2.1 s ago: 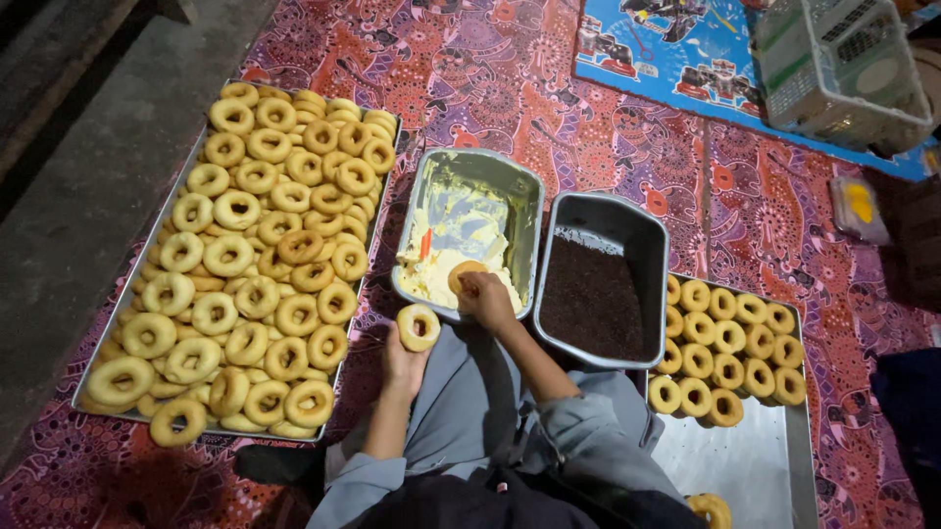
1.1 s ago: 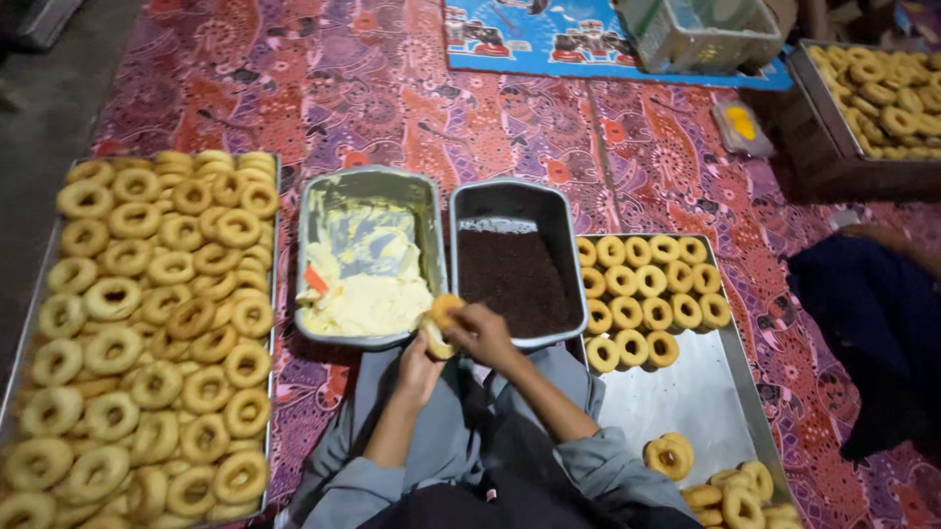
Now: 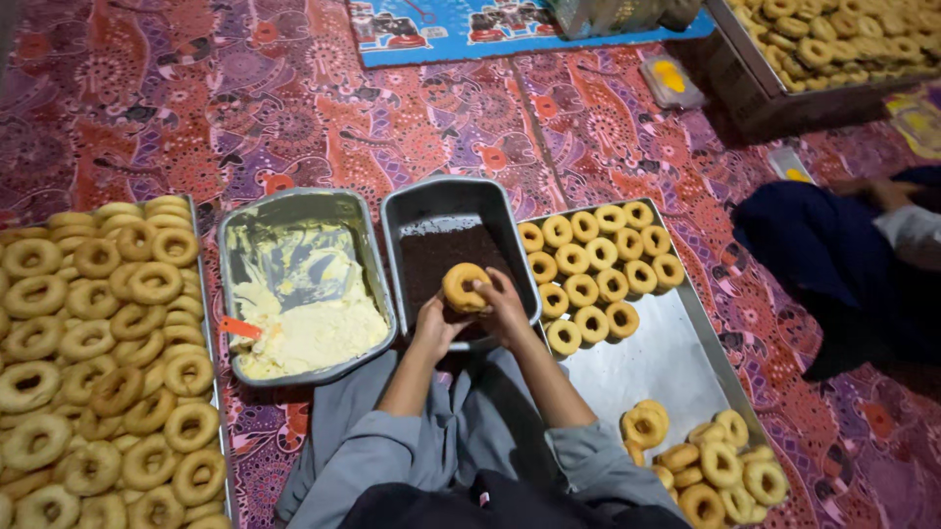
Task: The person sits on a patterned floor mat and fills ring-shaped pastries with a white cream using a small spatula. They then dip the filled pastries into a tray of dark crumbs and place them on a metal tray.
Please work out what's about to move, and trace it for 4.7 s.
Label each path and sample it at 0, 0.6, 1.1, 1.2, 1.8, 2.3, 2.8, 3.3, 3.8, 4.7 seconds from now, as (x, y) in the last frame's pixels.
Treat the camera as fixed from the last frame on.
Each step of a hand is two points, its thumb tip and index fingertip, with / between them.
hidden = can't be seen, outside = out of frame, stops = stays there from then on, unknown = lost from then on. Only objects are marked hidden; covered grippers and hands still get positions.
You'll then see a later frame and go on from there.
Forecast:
golden ring donut: (466, 285) (650, 314) (642, 305) stops
golden ring donut: hidden hidden hidden hidden (583, 353) (449, 320) (290, 428) (263, 370) (270, 385) (338, 347)
golden ring donut: hidden hidden hidden hidden (572, 368) (411, 363) (297, 440) (291, 396) (299, 391) (348, 367)
left hand: (444, 291)/(460, 284) (417, 310)/(412, 300) (411, 314)/(411, 306) (409, 319)/(409, 310) (470, 359)/(473, 348) (391, 380)/(386, 354) (260, 414)/(297, 387) (253, 396)/(281, 374) (267, 391)/(292, 365) (328, 368)/(345, 348)
right hand: (479, 286)/(482, 271) (657, 301)/(671, 314) (628, 310)/(670, 314) (605, 372)/(637, 347) (583, 358)/(593, 340) (450, 317)/(453, 301) (311, 448)/(288, 429) (290, 386)/(275, 369) (300, 394)/(281, 379) (362, 371)/(344, 356)

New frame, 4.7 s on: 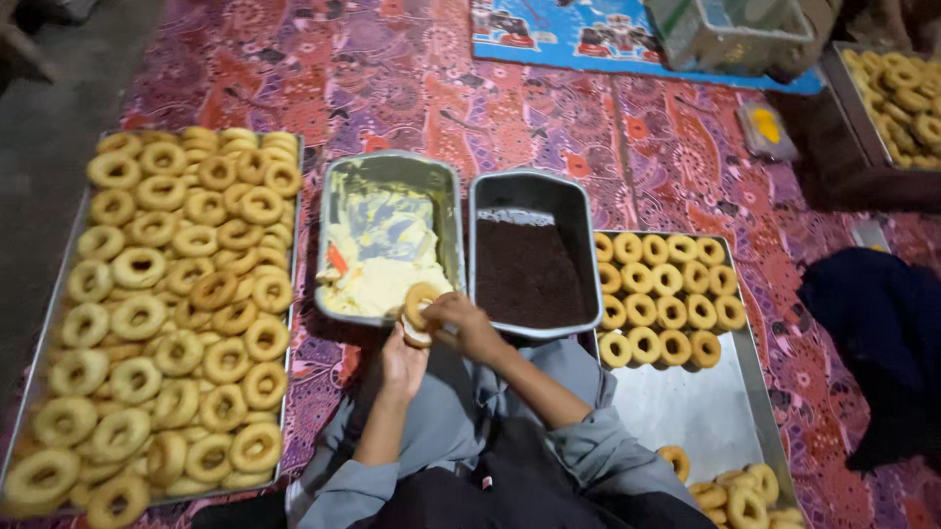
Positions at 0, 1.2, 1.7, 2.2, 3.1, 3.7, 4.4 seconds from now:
golden ring donut: (423, 304) (537, 272) (728, 363) (741, 338) stops
golden ring donut: (415, 329) (525, 287) hidden hidden hidden hidden hidden
golden ring donut: hidden hidden hidden hidden (651, 444) (649, 366) (386, 311)
left hand: (397, 325)/(415, 311) (508, 281)/(520, 274) (492, 296)/(496, 283) (477, 299)/(481, 302) (437, 318)/(451, 319) (457, 330)/(473, 333) (332, 336)/(355, 329)
right hand: (437, 332)/(427, 314) (553, 280)/(563, 265) (733, 366)/(730, 364) (735, 336)/(736, 343) (645, 429)/(654, 426) (649, 363)/(667, 361) (394, 329)/(387, 310)

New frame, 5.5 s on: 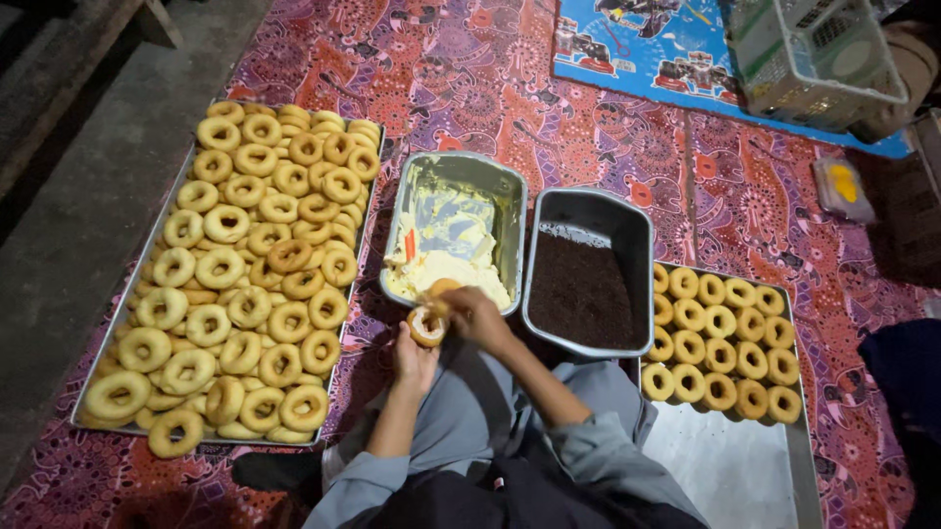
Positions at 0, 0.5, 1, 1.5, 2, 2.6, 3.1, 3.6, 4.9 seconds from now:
golden ring donut: (445, 294) (554, 307) (619, 327) (603, 307) (678, 440) (658, 420) stops
golden ring donut: (428, 325) (516, 328) (573, 307) (589, 320) hidden hidden hidden hidden hidden
golden ring donut: hidden hidden hidden hidden hidden hidden outside (592, 393) (449, 289)
golden ring donut: hidden hidden hidden hidden hidden hidden hidden (577, 408) (406, 332)
left hand: (401, 324)/(421, 312) (495, 317)/(511, 311) (568, 307)/(563, 311) (568, 305)/(581, 305) (538, 316)/(543, 322) (518, 331)/(526, 331) (525, 348)/(533, 350) (587, 395)/(583, 370) (383, 328)/(400, 316)
right hand: (455, 316)/(445, 299) (553, 322)/(556, 308) (631, 334)/(622, 318) (619, 315)/(625, 304) (679, 432)/(686, 440) (652, 505)/(641, 485) outside (597, 403)/(599, 380) (439, 303)/(436, 295)

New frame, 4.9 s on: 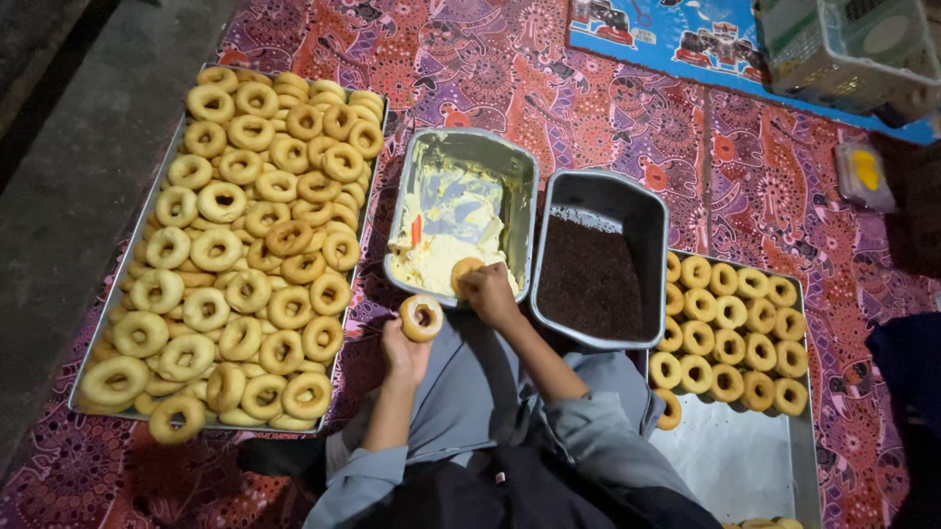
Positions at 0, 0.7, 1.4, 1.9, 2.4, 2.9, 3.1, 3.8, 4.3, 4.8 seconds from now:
golden ring donut: (468, 276) (525, 293) (634, 309) (637, 311) (705, 412) stops
golden ring donut: (421, 317) (482, 313) (570, 299) (612, 315) hidden hidden hidden hidden hidden hidden
golden ring donut: hidden hidden hidden hidden hidden (658, 496) (708, 518) (608, 376) (477, 338) (469, 264)
golden ring donut: hidden hidden hidden hidden hidden hidden hidden (588, 378) (463, 347) (414, 318)
left hand: (396, 314)/(415, 300) (461, 304)/(482, 297) (556, 295)/(563, 298) (586, 308)/(585, 304) (544, 295)/(552, 299) (546, 298)/(550, 296) (550, 304)/(554, 301) (578, 358)/(588, 360) (429, 317)/(462, 313) (383, 305)/(415, 300)
right hand: (457, 291)/(455, 282) (526, 315)/(524, 303) (633, 316)/(631, 302) (643, 319)/(644, 311) (706, 407)/(709, 412) (652, 484)/(659, 483) (715, 519)/(729, 519) (597, 389)/(617, 369) (486, 354)/(488, 328) (460, 283)/(460, 274)

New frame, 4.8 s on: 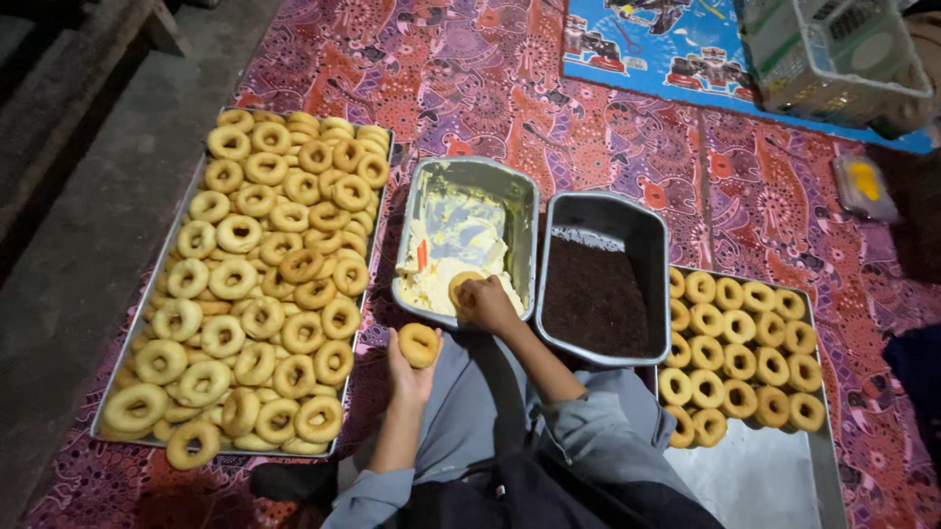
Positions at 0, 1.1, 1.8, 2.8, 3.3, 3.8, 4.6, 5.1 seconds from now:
golden ring donut: (468, 289) (459, 301) (464, 328) (629, 327) (612, 298) (697, 359) (745, 431) (743, 435)
golden ring donut: (418, 345) (435, 335) (447, 339) (575, 317) (592, 311) (673, 364) hidden hidden
left hand: (387, 334)/(418, 328) (412, 325)/(426, 312) (430, 326)/(449, 314) (572, 312)/(567, 315) (571, 312)/(586, 303) (604, 318)/(598, 303) (490, 363)/(503, 358) (492, 363)/(503, 357)
right hand: (460, 309)/(460, 300) (461, 326)/(460, 317) (477, 349)/(465, 330) (640, 337)/(629, 317) (609, 322)/(619, 299) (695, 366)/(695, 365) (737, 421)/(731, 423) outside

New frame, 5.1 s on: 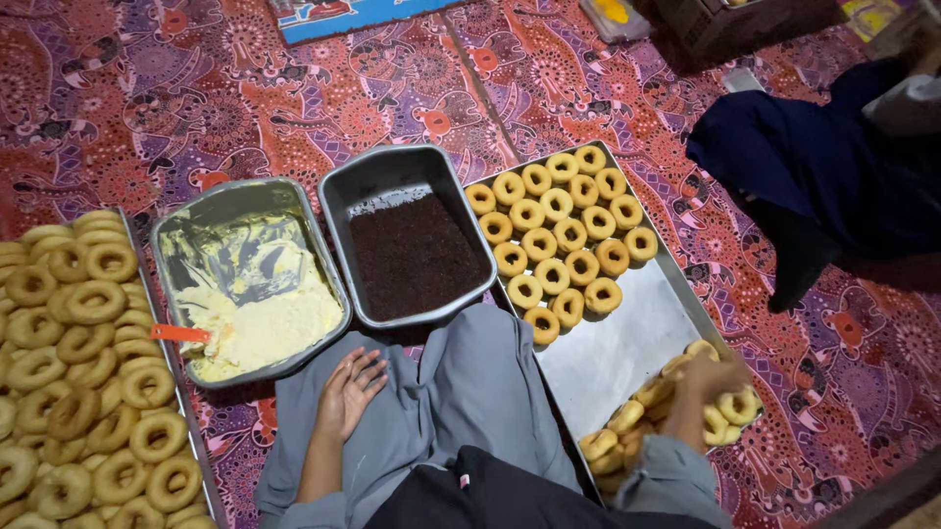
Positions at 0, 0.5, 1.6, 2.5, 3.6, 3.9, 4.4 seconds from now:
golden ring donut: hidden (708, 408) (298, 392) (257, 358) (341, 317) (444, 276) (445, 252)
golden ring donut: hidden hidden (312, 405) (287, 376) (345, 347) (415, 284) (412, 266)
left hand: (347, 365)/(361, 352) (348, 365)/(360, 351) (284, 398)/(298, 382) (254, 389)/(285, 359) (313, 354)/(336, 332) (416, 291)/(415, 292) (395, 264)/(411, 263)
right hand: (711, 342)/(722, 348) (719, 406)/(749, 414) (316, 403)/(304, 384) (276, 371)/(263, 361) (357, 329)/(351, 318) (449, 276)/(448, 268) (453, 255)/(450, 246)

